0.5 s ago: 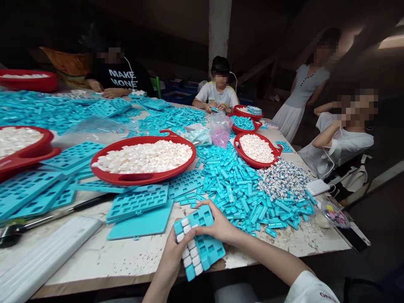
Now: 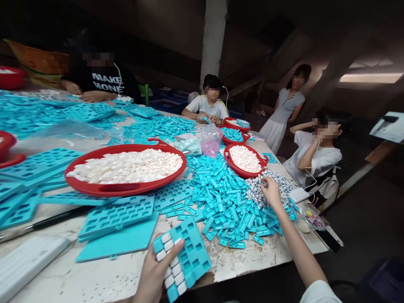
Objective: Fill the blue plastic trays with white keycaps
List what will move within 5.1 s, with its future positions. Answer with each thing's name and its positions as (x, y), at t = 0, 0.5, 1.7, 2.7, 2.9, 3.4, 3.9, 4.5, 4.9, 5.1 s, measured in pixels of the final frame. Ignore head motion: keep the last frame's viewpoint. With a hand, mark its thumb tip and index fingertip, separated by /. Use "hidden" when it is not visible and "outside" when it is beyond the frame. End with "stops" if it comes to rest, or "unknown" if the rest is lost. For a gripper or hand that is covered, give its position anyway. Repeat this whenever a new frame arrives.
blue plastic tray with white keycaps: (182, 258) (178, 256) (184, 253) (187, 260) (189, 259) (188, 258) (189, 257) (186, 254) stops
white keycap: hidden hidden (230, 200) (188, 244) (189, 242) (188, 242) (187, 241) (184, 238) stops
left hand: (186, 239)/(174, 227) (181, 238)/(173, 229) (180, 240)/(172, 232) (184, 239)/(182, 234) (181, 238)/(182, 234) (181, 238)/(182, 232) (181, 235)/(182, 227) (177, 234)/(179, 228) stops
right hand: (263, 183)/(260, 180) (263, 183)/(261, 181) (228, 203)/(230, 197) (194, 256)/(186, 255) (193, 257)/(188, 256) (193, 255)/(189, 252) (189, 250)/(188, 248) (187, 247)/(185, 244) stops

